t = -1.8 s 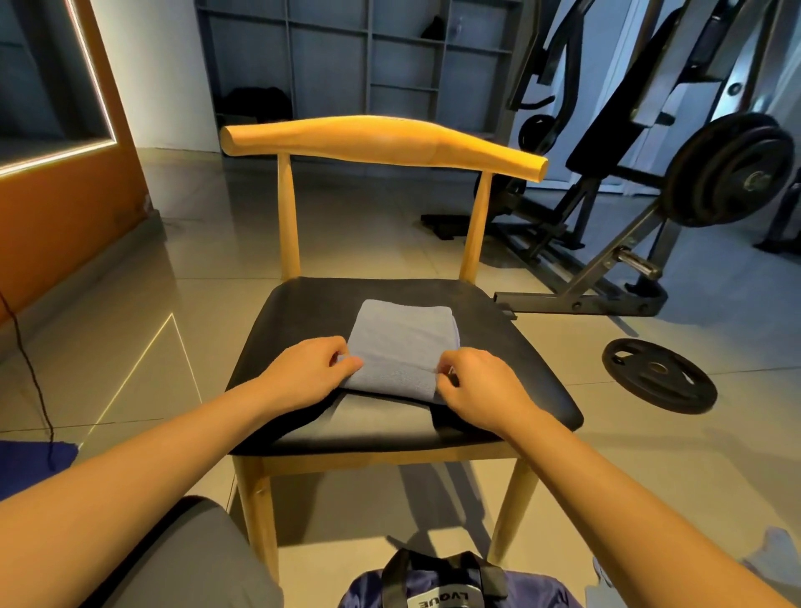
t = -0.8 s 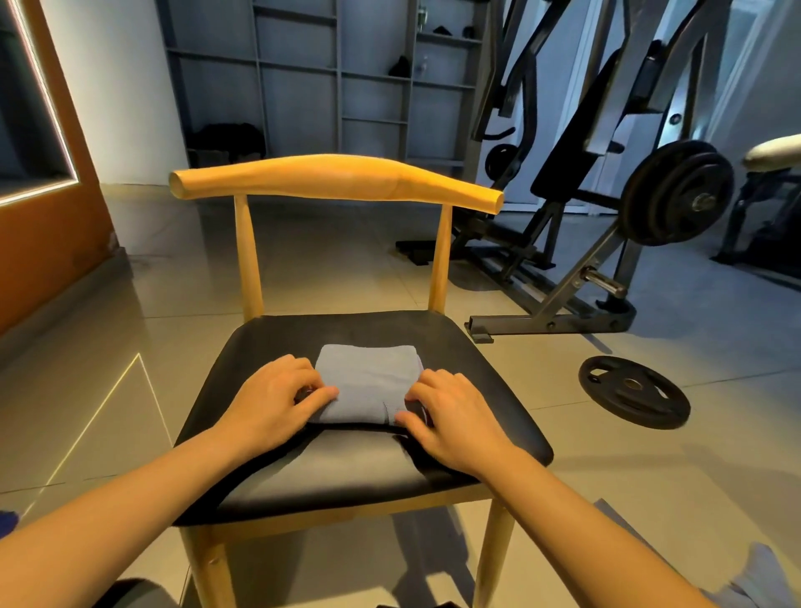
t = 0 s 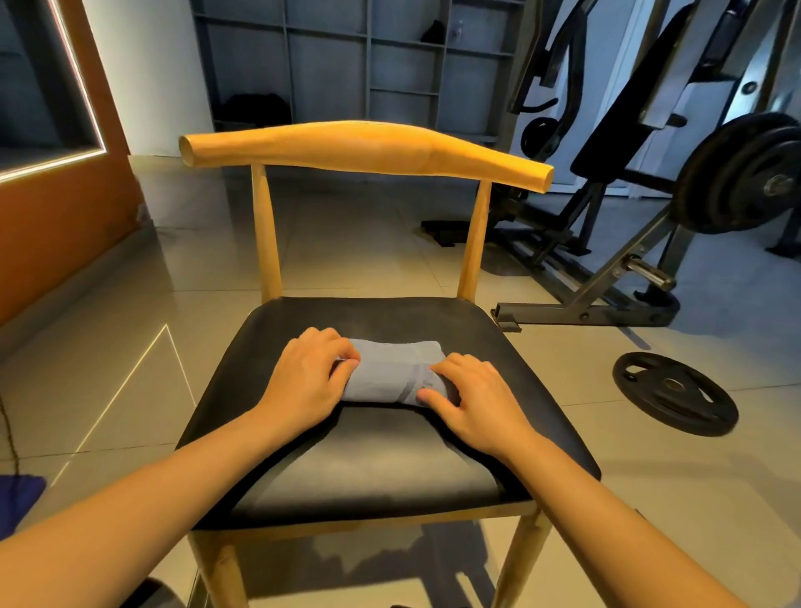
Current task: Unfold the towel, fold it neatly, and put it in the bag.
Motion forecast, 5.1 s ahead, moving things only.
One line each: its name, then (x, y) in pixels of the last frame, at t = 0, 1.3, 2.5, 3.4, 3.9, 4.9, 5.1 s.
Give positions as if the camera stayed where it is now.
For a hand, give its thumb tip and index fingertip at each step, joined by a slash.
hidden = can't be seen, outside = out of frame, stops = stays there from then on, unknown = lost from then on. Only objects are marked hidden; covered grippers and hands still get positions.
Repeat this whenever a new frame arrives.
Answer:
light blue towel: (390, 372) (412, 394) outside outside outside outside outside
left hand: (357, 354)/(354, 363) (398, 344)/(378, 363) outside outside outside outside outside
right hand: (422, 385)/(429, 380) (432, 387)/(434, 371) outside outside outside outside outside

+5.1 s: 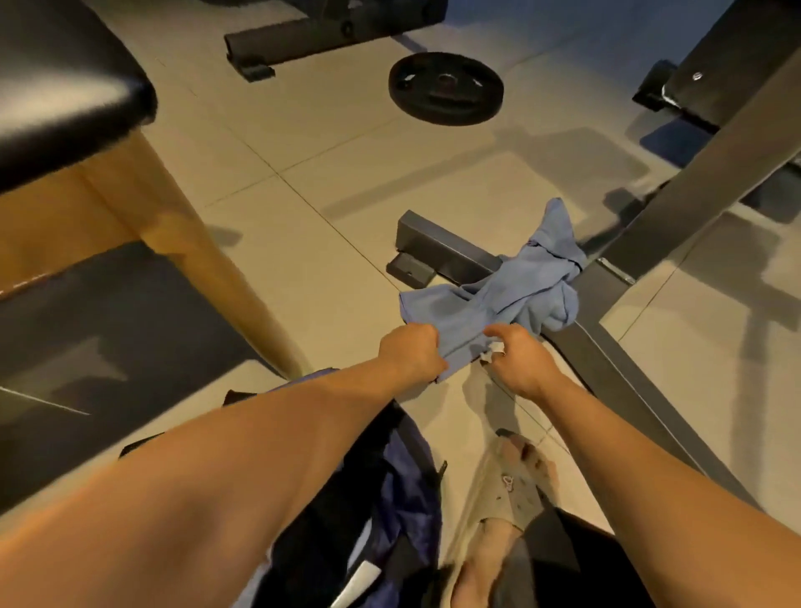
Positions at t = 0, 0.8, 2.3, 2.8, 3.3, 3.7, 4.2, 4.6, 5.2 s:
light blue towel: (498, 298) (426, 257) hidden hidden hidden outside outside hidden hidden
left hand: (443, 362)/(427, 360) (358, 73)/(366, 119) unknown
right hand: (497, 356)/(485, 333) (439, 174)/(459, 159) unknown

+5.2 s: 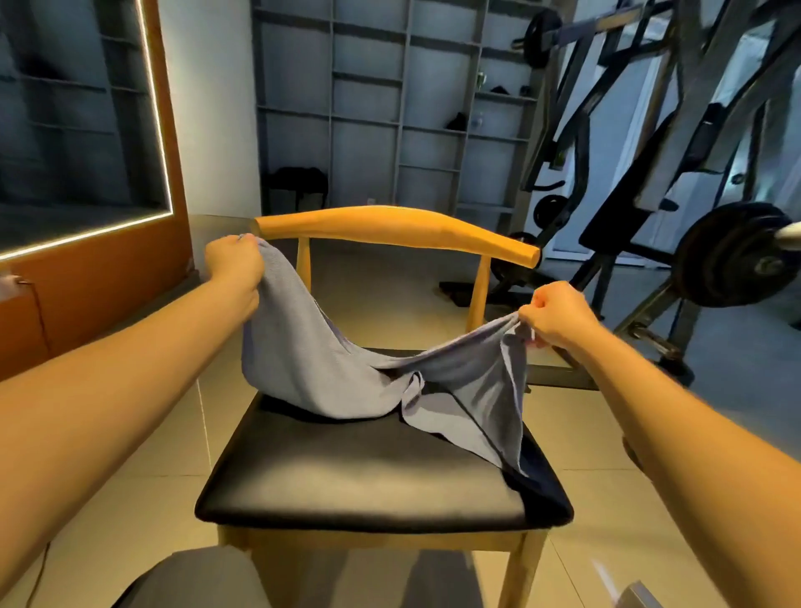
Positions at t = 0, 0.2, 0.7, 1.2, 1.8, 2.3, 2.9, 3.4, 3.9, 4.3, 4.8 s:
light blue towel: (386, 376) (407, 367) (388, 386) (427, 343) (399, 381) (416, 390) (413, 407) (437, 446) (440, 477) (450, 468) (456, 466)
left hand: (249, 235)/(249, 242) (240, 218)/(249, 226) (379, 220)/(372, 224) (362, 200)/(368, 215) (428, 255)/(436, 268) (444, 271)/(446, 272) (454, 278)/(444, 284) (409, 427)/(412, 423) (353, 433)/(353, 442) (425, 394)/(423, 400) (444, 405)/(444, 412)
right hand: (529, 316)/(533, 325) (559, 269)/(555, 276) (466, 272)/(466, 272) (506, 261)/(495, 263) (482, 233)/(479, 233) (457, 281)/(450, 254) (447, 289)/(447, 278) (522, 384)/(514, 381) (582, 495)/(566, 501) (586, 498)/(566, 499) (598, 501)/(579, 495)

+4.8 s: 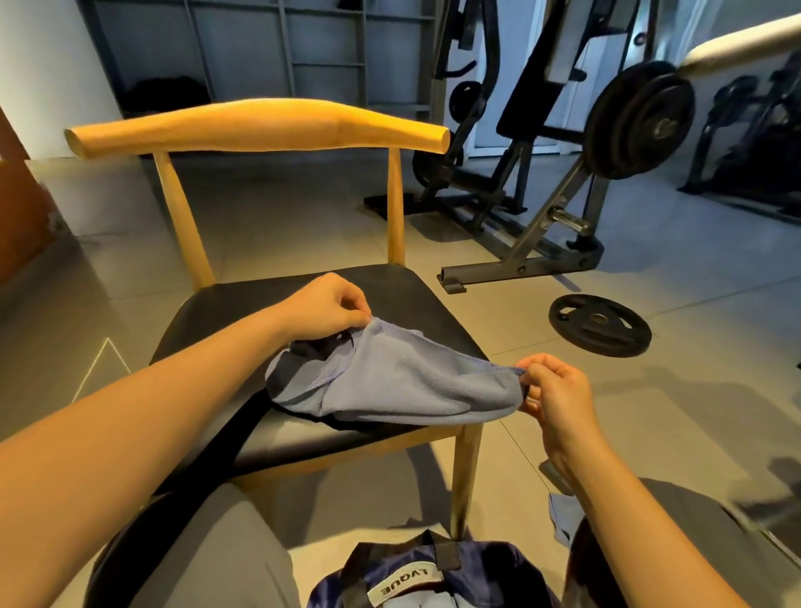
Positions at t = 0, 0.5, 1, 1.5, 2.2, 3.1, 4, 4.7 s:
light blue towel: (390, 376) (384, 244) (344, 279) (332, 366) (329, 341) (325, 331) (333, 336) (335, 368)
left hand: (369, 319)/(370, 326) (243, 139)/(252, 138) (100, 120)/(124, 140) (218, 281)/(221, 288) (273, 304)/(268, 302) (308, 391)/(306, 393) (231, 388)/(231, 391) (237, 442)/(218, 465)
right hand: (526, 374)/(509, 374) (538, 141)/(524, 123) (524, 90)/(515, 76) (405, 241)/(396, 243) (394, 288)/(396, 294) (371, 365)/(365, 375) (434, 319)/(427, 324) (449, 382)/(449, 383)

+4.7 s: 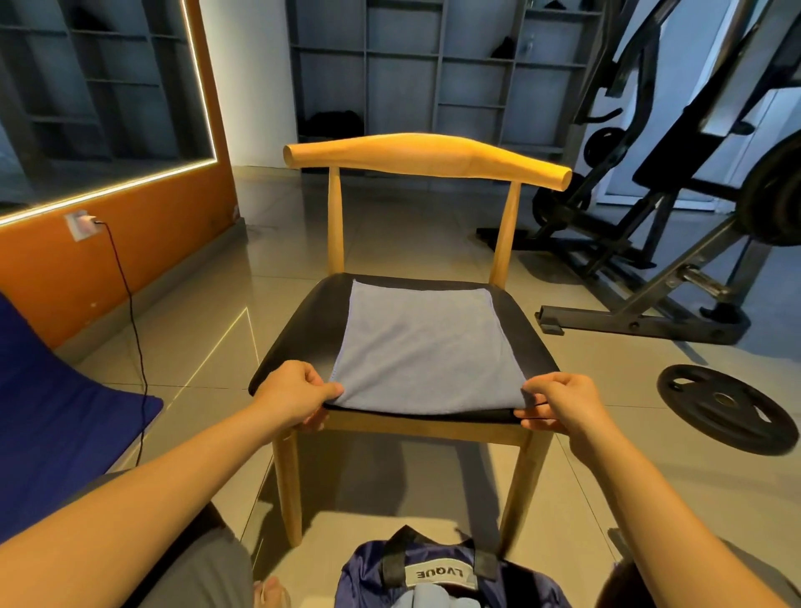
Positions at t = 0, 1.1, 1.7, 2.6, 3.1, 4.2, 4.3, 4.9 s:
light blue towel: (425, 349) (421, 335) (418, 318) (415, 329) (427, 335) (426, 336) (426, 337) (413, 343)
left hand: (342, 383)/(325, 396) (320, 332)/(329, 331) (353, 277)/(349, 286) (367, 314)/(352, 311) (396, 274)/(388, 266) (438, 401)/(430, 382) (431, 400)/(427, 388) (377, 362)/(387, 367)
right hand: (521, 389)/(522, 391) (538, 368)/(530, 357) (491, 281)/(486, 284) (467, 312)/(480, 310) (481, 348)/(492, 333) (488, 347)/(488, 347) (489, 348)/(493, 345) (450, 373)/(454, 377)

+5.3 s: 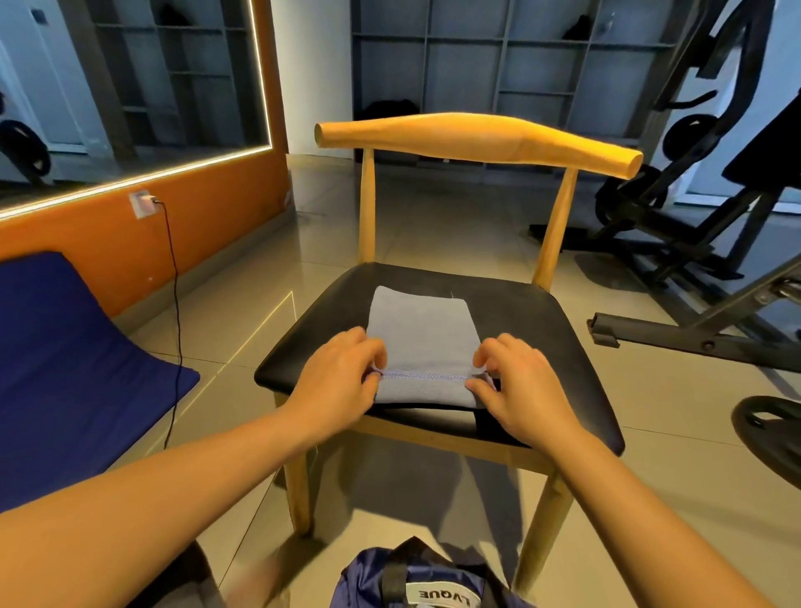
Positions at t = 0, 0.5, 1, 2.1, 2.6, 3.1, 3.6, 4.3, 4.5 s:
light blue towel: (423, 350) (424, 346) (427, 344) (437, 319) (445, 312) (437, 314) (467, 395) outside outside
left hand: (382, 367)/(384, 365) (375, 364)/(375, 375) (394, 360)/(390, 355) (413, 302)/(412, 308) (421, 294)/(423, 301) (436, 297)/(402, 312) (465, 353)/(450, 369) (456, 579)/(443, 576) (400, 598)/(387, 567)
right hand: (465, 378)/(475, 374) (474, 375)/(478, 388) (458, 390)/(469, 377) (464, 319)/(468, 316) (470, 303)/(472, 297) (474, 306)/(468, 310) (497, 381)/(498, 365) outside outside

